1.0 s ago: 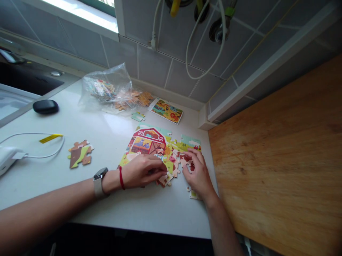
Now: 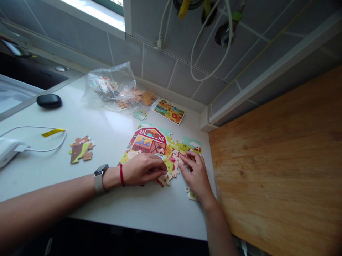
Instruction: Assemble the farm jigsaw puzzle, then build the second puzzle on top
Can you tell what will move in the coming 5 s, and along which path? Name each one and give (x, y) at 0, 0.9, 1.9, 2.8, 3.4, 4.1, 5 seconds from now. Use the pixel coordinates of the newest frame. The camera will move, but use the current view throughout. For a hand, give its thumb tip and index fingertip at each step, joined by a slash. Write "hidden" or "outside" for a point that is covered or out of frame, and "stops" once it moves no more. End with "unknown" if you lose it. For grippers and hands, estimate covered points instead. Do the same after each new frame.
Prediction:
white fence puzzle piece: hidden hidden (165, 176) (178, 158) (191, 163) (186, 169) (183, 165)
pink and brown cow body puzzle piece: (163, 180) (163, 180) (160, 172) (160, 157) stops
left hand: (166, 172)/(164, 174) (166, 172)/(165, 174) (159, 183)/(168, 166) (160, 151)/(168, 148) (162, 151)/(166, 147) (162, 151)/(166, 149) (161, 151)/(166, 150)
right hand: (180, 163)/(179, 154) (195, 157)/(191, 159) (193, 158)/(190, 160) (182, 163)/(180, 162) (207, 158)/(195, 163) (193, 158)/(191, 170) (190, 160)/(187, 168)

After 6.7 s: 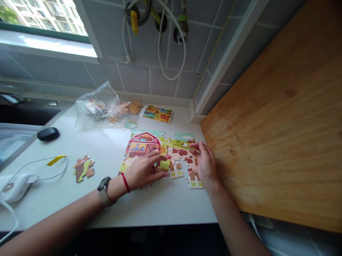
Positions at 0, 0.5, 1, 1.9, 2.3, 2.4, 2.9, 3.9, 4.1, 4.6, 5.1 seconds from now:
white fence puzzle piece: (176, 171) (181, 175) (184, 181) (186, 181) (186, 181) (186, 181) (185, 181) (180, 182) stops
pink and brown cow body puzzle piece: hidden hidden hidden hidden hidden hidden hidden (171, 157) (175, 152) (180, 148) (173, 149)
left hand: (166, 172)/(165, 162) (174, 182)/(173, 172) (176, 184)/(177, 175) (181, 186)/(179, 176) (180, 185)/(179, 176) (180, 186)/(178, 176) (181, 186)/(179, 178) (171, 141)/(171, 143) (166, 140)/(170, 145) (173, 152)/(174, 154) (171, 149)/(170, 143)
right hand: (200, 142)/(192, 147) (203, 141)/(194, 145) (200, 143)/(193, 146) (195, 144)/(189, 147) (195, 144)/(190, 147) (195, 144)/(190, 147) (195, 144)/(190, 148) (172, 161)/(171, 155) (181, 151)/(179, 148) (187, 147)/(185, 146) (181, 152)/(181, 157)

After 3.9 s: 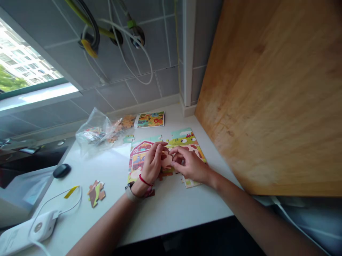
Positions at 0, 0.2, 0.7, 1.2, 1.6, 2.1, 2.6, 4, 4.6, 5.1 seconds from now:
pink and brown cow body puzzle piece: (167, 160) (169, 153) (173, 147) (164, 152) (174, 157) (179, 163) (181, 168) stops
left hand: (162, 144)/(166, 145) (157, 144)/(166, 148) (169, 154)/(172, 155) (165, 152)/(164, 146) (177, 164)/(178, 161) (179, 166)/(178, 162) (183, 170)/(183, 171) (182, 171)/(187, 173) (185, 174)/(186, 172) (186, 181)/(189, 173)
right hand: (171, 163)/(169, 157) (177, 150)/(175, 147) (182, 145)/(181, 144) (176, 152)/(178, 156) (177, 149)/(179, 149) (175, 155)/(185, 158) (176, 154)/(187, 160) (181, 142)/(186, 152) (180, 146)/(179, 152) (177, 149)/(176, 152)

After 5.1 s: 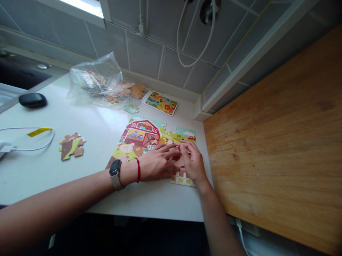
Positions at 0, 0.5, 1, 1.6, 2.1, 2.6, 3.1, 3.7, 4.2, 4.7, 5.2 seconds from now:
green and tan edge puzzle piece: (79, 151) (79, 151) (79, 151) (80, 151) (80, 151) (96, 153) (93, 147) (104, 135) (152, 158) (166, 172) (164, 173)
brown puzzle piece with green stripe: (70, 146) (70, 146) (70, 146) (70, 146) (75, 147) (94, 148) (93, 143) (115, 148) stops
left hand: (173, 176)/(179, 171) (171, 163)/(173, 162) (166, 152)/(172, 155) (112, 151)/(121, 145) (79, 155)/(76, 134) (85, 154)/(82, 125) (90, 151)/(93, 132) (103, 136)/(101, 127) (153, 154)/(148, 149) (165, 166)/(172, 153) (163, 180)/(170, 167)
right hand: (182, 145)/(177, 147) (183, 150)/(175, 147) (180, 161)/(168, 148) (184, 151)/(175, 147) (180, 150)/(173, 148) (180, 150)/(173, 148) (179, 149)/(173, 148) (179, 150)/(172, 148) (179, 155)/(174, 155) (183, 151)/(178, 148) (181, 151)/(177, 149)

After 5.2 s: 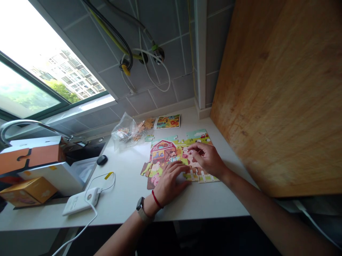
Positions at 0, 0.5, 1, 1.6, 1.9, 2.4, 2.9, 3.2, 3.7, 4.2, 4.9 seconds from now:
brown puzzle piece with green stripe: (146, 169) (146, 169) (146, 169) (146, 169) (147, 169) (148, 169) (152, 167) (173, 173) (177, 177) stops
left hand: (190, 182)/(191, 169) (189, 182)/(195, 179) (190, 185)/(194, 180) (185, 186)/(194, 180) (163, 178)/(167, 167) (147, 173)/(139, 156) (150, 168)/(148, 160) (170, 172)/(169, 164) (176, 182)/(178, 172) (173, 174)/(172, 171) (177, 181)/(177, 172)
right hand: (191, 152)/(187, 151) (190, 152)/(186, 152) (189, 152)/(186, 152) (189, 152)/(186, 153) (189, 153)/(186, 154) (189, 154)/(185, 157) stops

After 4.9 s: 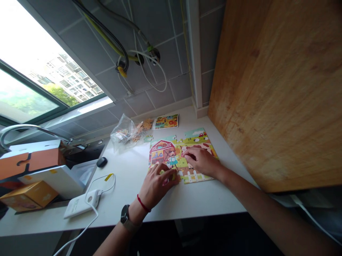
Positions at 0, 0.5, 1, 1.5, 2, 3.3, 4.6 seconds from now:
left hand: (176, 180)/(176, 171) (165, 179)/(165, 175) (167, 184)/(169, 180) (175, 193)/(177, 178) (174, 195)/(177, 180) (173, 184)/(178, 179) (195, 167)/(193, 151)
right hand: (186, 156)/(182, 158) (186, 156)/(182, 158) (186, 156)/(182, 158) (186, 156)/(182, 158) (186, 156)/(182, 158) (186, 156)/(182, 158) (192, 150)/(189, 143)

